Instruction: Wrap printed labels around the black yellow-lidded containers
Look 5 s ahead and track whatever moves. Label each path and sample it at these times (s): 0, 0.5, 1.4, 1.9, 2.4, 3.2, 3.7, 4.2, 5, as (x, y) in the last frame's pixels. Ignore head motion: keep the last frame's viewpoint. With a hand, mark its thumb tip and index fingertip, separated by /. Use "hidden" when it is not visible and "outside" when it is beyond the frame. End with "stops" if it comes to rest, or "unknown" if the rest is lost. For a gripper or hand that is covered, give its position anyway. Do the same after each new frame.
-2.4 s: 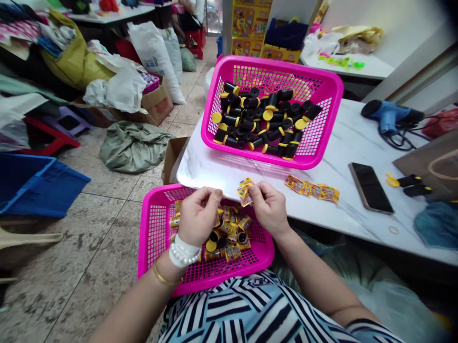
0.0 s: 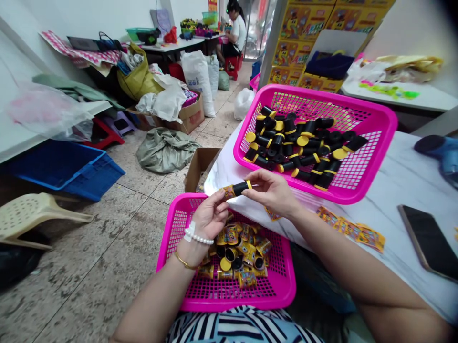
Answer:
yellow printed label sleeve: (229, 191) (227, 195) (223, 196) (232, 196) (230, 199) (227, 197) (229, 203) hidden hidden
black container with yellow lid: (241, 188) (239, 191) (238, 195) (239, 197) (234, 198) (230, 198) (233, 205) hidden hidden
yellow printed label sleeve: (273, 213) hidden hidden hidden hidden hidden hidden (281, 208) (283, 207)
left hand: (226, 192)/(225, 191) (227, 193)/(227, 194) (231, 199)/(230, 194) (235, 196)/(236, 197) (236, 206)/(234, 193) (235, 204)/(231, 192) (230, 195)/(231, 203) (208, 232)/(200, 216) (281, 208)/(271, 209)
right hand: (243, 193)/(246, 183) (240, 196)/(243, 188) (240, 206)/(240, 190) (239, 204)/(234, 192) (238, 205)/(235, 194) (237, 201)/(237, 195) (238, 207)/(233, 198) (274, 211)/(273, 202) (281, 206)/(279, 206)

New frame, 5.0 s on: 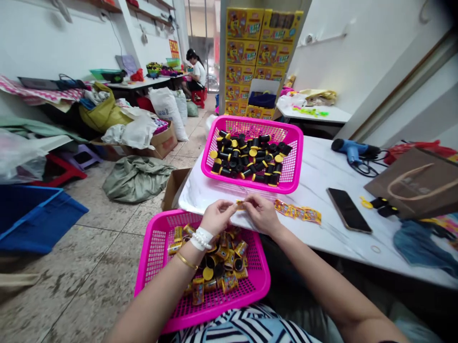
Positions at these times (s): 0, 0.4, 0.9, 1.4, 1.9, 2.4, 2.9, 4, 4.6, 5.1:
yellow printed label sleeve: (240, 204) (229, 218) (228, 229) (218, 226) (198, 226) (196, 211) (197, 209) (198, 209) (197, 209) (197, 213)
black container with yellow lid: hidden hidden hidden hidden hidden (218, 161) (212, 205) (207, 204) (205, 205) (205, 211)
left hand: (239, 205)/(235, 209) (228, 217)/(226, 220) (220, 231)/(224, 230) (212, 224)/(213, 226) (195, 220)/(196, 227) (192, 211)/(191, 212) (195, 209)/(193, 210) (195, 209)/(193, 209) (195, 207)/(195, 210) (195, 209)/(196, 214)
right hand: (243, 205)/(243, 206) (233, 213)/(233, 221) (235, 220)/(234, 231) (224, 230)/(217, 225) (210, 178)/(213, 177) (213, 171)/(214, 157) (216, 208)/(205, 201) (212, 205)/(207, 202) (210, 209)/(204, 203) (206, 217)/(204, 209)

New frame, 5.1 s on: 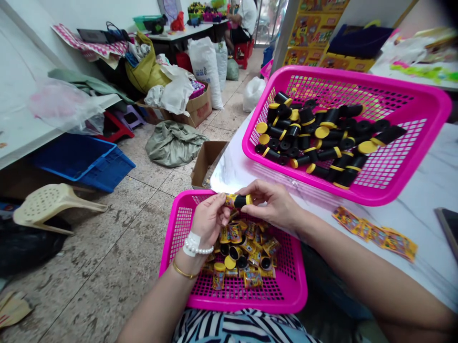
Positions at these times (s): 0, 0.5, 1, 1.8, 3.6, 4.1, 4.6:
yellow printed label sleeve: (230, 200) (225, 198) (236, 197) (230, 200) (215, 229) hidden hidden
black container with yellow lid: (242, 201) (241, 199) (242, 197) (236, 201) (216, 232) hidden hidden
left hand: (230, 195)/(229, 201) (235, 203)/(234, 196) (234, 191)/(240, 194) (236, 196)/(237, 197) (216, 225)/(212, 212) unknown
right hand: (242, 208)/(241, 197) (246, 211)/(243, 196) (244, 206)/(238, 193) (241, 209)/(238, 199) (230, 247)/(221, 240) (338, 219)/(334, 215) (323, 231)/(336, 211)

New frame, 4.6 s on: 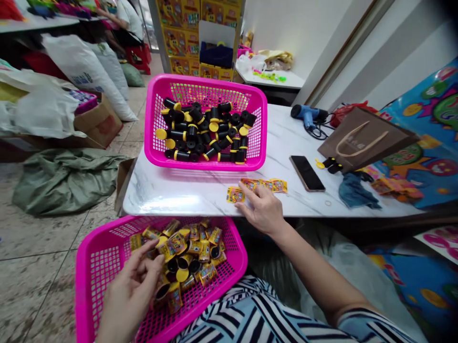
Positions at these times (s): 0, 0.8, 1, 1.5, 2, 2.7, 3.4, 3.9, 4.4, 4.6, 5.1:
yellow printed label sleeve: (235, 194) (224, 218) (209, 228) (204, 243) (197, 244) (191, 246) (177, 244) (168, 230) (157, 219) (159, 221) (160, 224)
black container with yellow lid: hidden hidden hidden hidden hidden hidden hidden hidden (190, 164) (182, 201) (179, 209)
left hand: (165, 258)/(158, 241) (220, 227)/(221, 228) (209, 228)/(209, 234) (183, 244)/(188, 253) (178, 248)/(183, 251) (180, 250)/(186, 253) (177, 249)/(184, 248) (163, 235)/(170, 230) (153, 225)/(155, 221) (154, 226)/(156, 223) (156, 227)/(159, 222)
right hand: (237, 205)/(240, 186) (228, 229)/(224, 224) (216, 243)/(211, 234) (205, 231)/(212, 246) (202, 236)/(207, 250) (199, 240)/(207, 255) (187, 242)/(187, 249) (200, 155)/(195, 147) (187, 173)/(181, 165) (186, 207)/(173, 193) (180, 220)/(180, 202)

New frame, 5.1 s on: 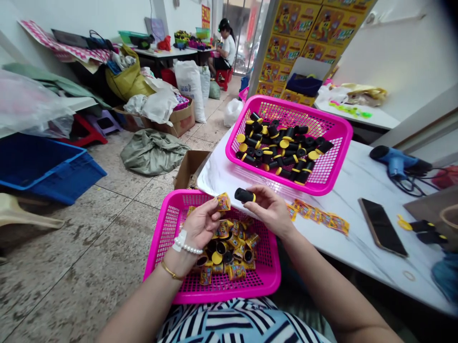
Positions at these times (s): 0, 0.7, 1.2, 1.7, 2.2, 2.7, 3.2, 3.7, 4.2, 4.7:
yellow printed label sleeve: (223, 201) (227, 208) (230, 210) (236, 219) (232, 225) (233, 226) (237, 234) (230, 230) (233, 236) hidden
black container with yellow lid: (245, 195) (239, 209) (245, 214) (244, 221) (238, 225) (239, 227) (241, 235) (234, 231) (237, 241) hidden
left hand: (220, 202)/(223, 200) (225, 205)/(226, 208) (223, 208)/(223, 209) (225, 214)/(221, 211) (245, 227)/(245, 227) (238, 230)/(236, 225) (239, 244)/(245, 234) (237, 235)/(232, 237) (236, 236)/(233, 249) (224, 228)/(225, 239)
right hand: (244, 204)/(246, 191) (242, 216)/(237, 207) (245, 221)/(247, 209) (241, 234)/(245, 218) (241, 237)/(240, 220) (243, 236)/(241, 222) (241, 240)/(239, 230) (237, 239)/(236, 231) (241, 245)/(240, 238) (262, 226)/(261, 211)

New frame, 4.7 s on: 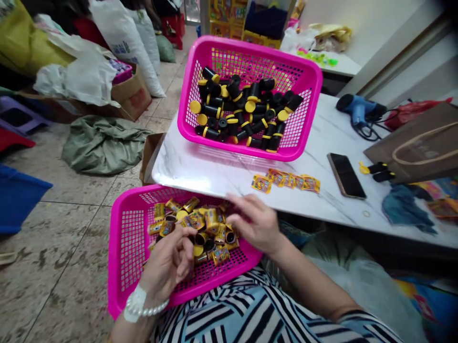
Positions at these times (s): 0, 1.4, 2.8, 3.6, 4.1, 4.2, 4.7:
yellow printed label sleeve: (262, 183) (227, 206) (208, 206) (201, 205) (169, 168) (169, 164) (171, 160)
black container with yellow lid: hidden hidden hidden (225, 123) (182, 135) (182, 140) (183, 146)
left hand: (189, 229)/(196, 237) (221, 207)/(215, 223) (209, 212)/(208, 215) (186, 205)/(188, 207) (157, 165)/(155, 170) (160, 160)/(159, 164) (163, 154)/(162, 157)
right hand: (232, 215)/(229, 198) (223, 209)/(225, 219) (212, 214)/(214, 221) (226, 129)/(225, 120) (186, 139)/(182, 131) (188, 139)/(183, 132) (187, 149)/(188, 143)

